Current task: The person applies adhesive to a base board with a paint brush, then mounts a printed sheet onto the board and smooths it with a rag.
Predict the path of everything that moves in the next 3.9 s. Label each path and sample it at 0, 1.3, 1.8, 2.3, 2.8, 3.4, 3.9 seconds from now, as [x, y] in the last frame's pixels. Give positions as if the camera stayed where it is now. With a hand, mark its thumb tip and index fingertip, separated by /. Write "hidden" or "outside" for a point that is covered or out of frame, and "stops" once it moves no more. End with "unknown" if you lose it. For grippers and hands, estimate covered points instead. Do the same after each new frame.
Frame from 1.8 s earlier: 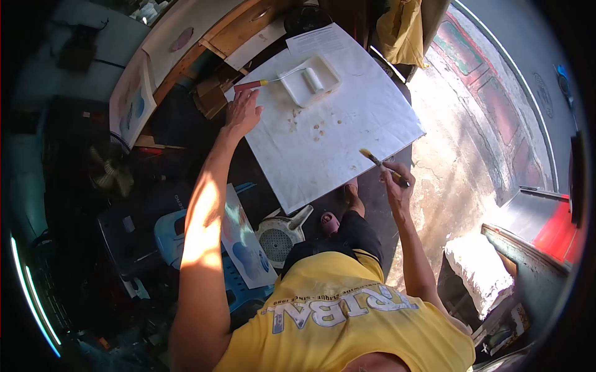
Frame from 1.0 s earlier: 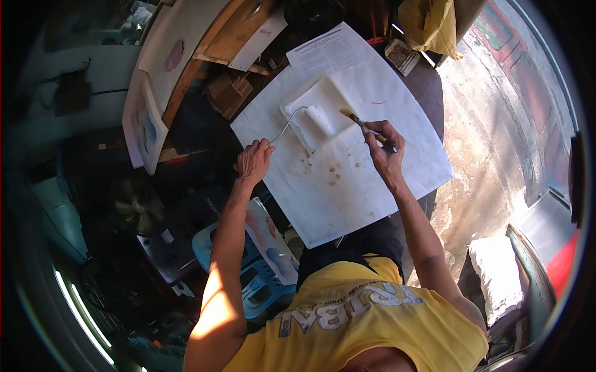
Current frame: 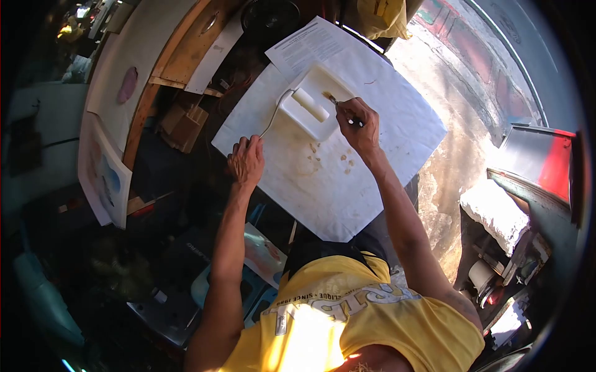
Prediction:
small paint roller with red handle: [279, 104] [272, 88] [299, 90] [291, 95] [291, 69] [296, 77] [290, 99]
paint brush with black-tipped handle: [342, 107] [317, 116] [312, 115] [331, 130] [353, 131] [340, 133] [345, 137]
left hand: [261, 141]/[256, 141] [247, 101]/[244, 102] [271, 100]/[275, 99] [264, 94]/[265, 90] [258, 80]/[250, 79] [253, 83]/[255, 80] [257, 88]/[260, 86]
right hand: [341, 111]/[341, 108] [317, 119]/[317, 119] [308, 115]/[310, 117] [328, 133]/[329, 131] [352, 131]/[352, 130] [340, 131]/[339, 130] [346, 137]/[348, 134]

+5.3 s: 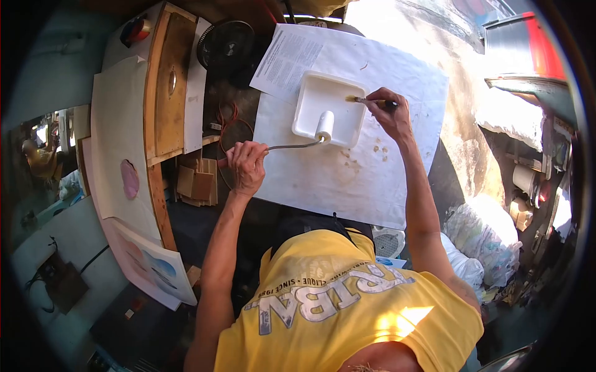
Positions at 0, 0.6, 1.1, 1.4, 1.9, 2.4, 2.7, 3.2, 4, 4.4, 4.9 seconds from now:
small paint roller with red handle: [300, 146] [304, 154] [303, 151] [304, 147] [319, 113] [300, 94] [292, 105] [290, 128] [294, 134] [297, 135] [293, 131]
paint brush with black-tipped handle: [369, 101] [315, 42] [311, 50] [313, 52] [313, 52] [313, 52] [313, 52] [314, 50] [343, 60] [348, 104] [348, 102]
left hand: [265, 150]/[266, 147] [271, 158]/[272, 153] [270, 156]/[272, 152] [275, 157]/[279, 150] [287, 142]/[288, 139] [277, 133]/[283, 134] [281, 143]/[286, 141] [276, 150]/[281, 147] [274, 147]/[277, 143] stops
right hand: [369, 103]/[369, 103] [325, 32]/[320, 35] [333, 39]/[338, 48] [376, 137]/[374, 138] [276, 180]/[279, 169] [341, 166]/[344, 162] [298, 168]/[300, 163] [337, 47]/[332, 37] [353, 62]/[350, 58] [362, 104]/[360, 100] [365, 104]/[359, 97]

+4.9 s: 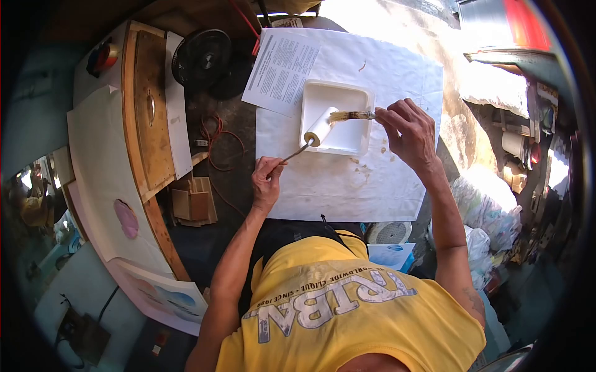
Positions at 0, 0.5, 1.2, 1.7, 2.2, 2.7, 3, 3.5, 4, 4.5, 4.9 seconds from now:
small paint roller with red handle: [303, 149] [292, 122] [291, 114] [300, 120] [297, 116] [289, 119] [274, 122] [272, 136] [286, 144] [293, 148] [330, 142]
paint brush with black-tipped handle: [363, 115] [373, 117] [363, 130] [354, 132] [381, 130] [358, 122] [368, 121] [359, 100] [306, 37] [310, 66] [314, 65]
left hand: [281, 165]/[284, 160] [281, 161]/[285, 156] [291, 161]/[295, 160] [298, 166]/[300, 163] [297, 158]/[301, 157] [292, 159]/[295, 158] [280, 157]/[283, 157] [280, 176]/[284, 174] [292, 185]/[296, 183] [300, 187]/[305, 186] [338, 180]/[343, 181]
right hand: [384, 118]/[379, 113] [390, 124]/[390, 120] [383, 146]/[382, 136] [376, 151]/[374, 138] [397, 150]/[397, 140] [377, 140]/[374, 130] [384, 135]/[386, 131] [375, 108]/[369, 119] [324, 44]/[325, 44] [327, 52]/[325, 44] [332, 215]/[327, 215]

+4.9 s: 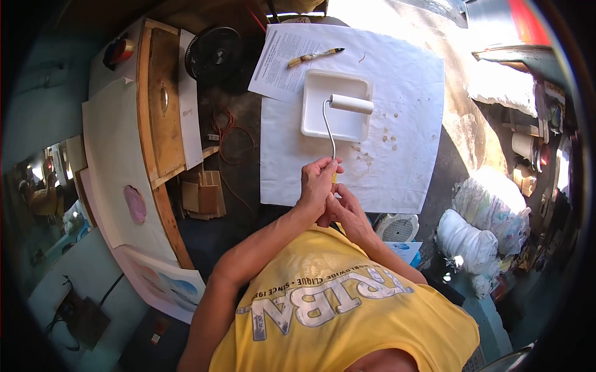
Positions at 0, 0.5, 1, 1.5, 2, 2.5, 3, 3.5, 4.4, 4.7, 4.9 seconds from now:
small paint roller with red handle: [327, 123] [318, 115] [313, 122] [308, 119] [299, 133] [313, 138] [310, 139] [316, 133] [353, 142] [354, 135] [359, 129]
left hand: [335, 160]/[341, 162] [301, 129]/[296, 128] [306, 131]/[302, 130] [305, 132]/[300, 130] [294, 122]/[298, 115] [292, 112]/[314, 110] [292, 107]/[312, 98] [297, 113]/[320, 104] [295, 123]/[310, 111] [273, 98]/[281, 91] [260, 98]/[256, 91]
right hand: [328, 193]/[324, 194] [321, 156]/[316, 163] [316, 158]/[313, 167] [321, 148]/[314, 166] [317, 172]/[313, 188] [322, 177]/[319, 189] [323, 185]/[322, 197] [328, 172]/[328, 186] [341, 197]/[355, 186] [347, 194]/[360, 182] [358, 190]/[368, 176]

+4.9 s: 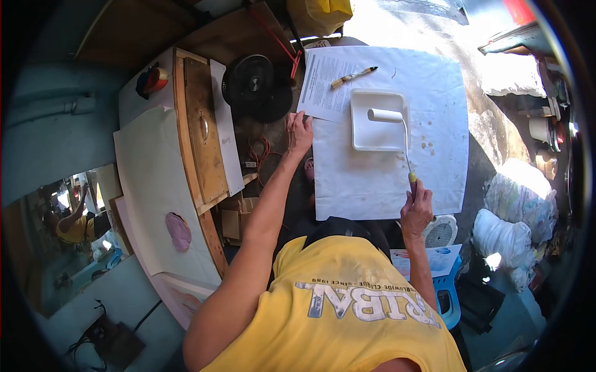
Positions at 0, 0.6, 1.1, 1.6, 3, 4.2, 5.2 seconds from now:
pink rag: [178, 232] [178, 232] [178, 232] [178, 232] [178, 232] [176, 232] [185, 261]
left hand: [310, 118]/[305, 113] [305, 110]/[303, 118] [281, 182]/[282, 188] [242, 243]/[238, 245] [268, 267]/[264, 265] [177, 245]/[177, 252] [248, 320]/[254, 327]
right hand: [410, 194]/[419, 179] [423, 186]/[428, 172] [417, 187]/[421, 178] [411, 168]/[412, 164] [402, 189]/[423, 173] [182, 235]/[168, 231] [175, 260]/[174, 260]

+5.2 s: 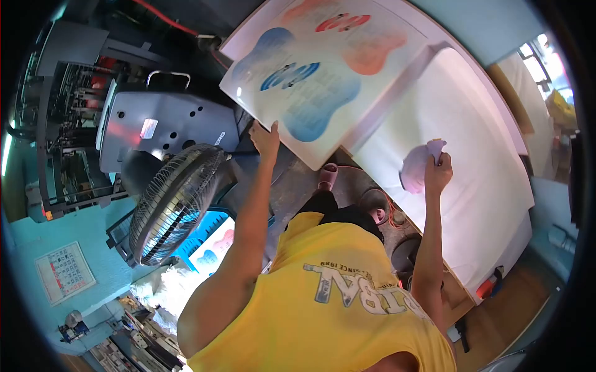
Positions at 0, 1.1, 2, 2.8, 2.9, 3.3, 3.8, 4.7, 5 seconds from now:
pink rag: [420, 166] [343, 178] [355, 189] [403, 147] [412, 150] [432, 146] stops
glossy sheet printed with blue and orange shapes: [315, 58] [322, 61] [306, 56] outside outside [297, 94] [399, 79] [464, 205] [478, 204]
left hand: [275, 122]/[258, 120] [238, 76]/[227, 79] [214, 30]/[212, 37] unknown
right hand: [433, 158]/[436, 158] [328, 158]/[335, 149] [350, 158]/[356, 156] [403, 146]/[420, 146] [393, 141]/[415, 135] unknown

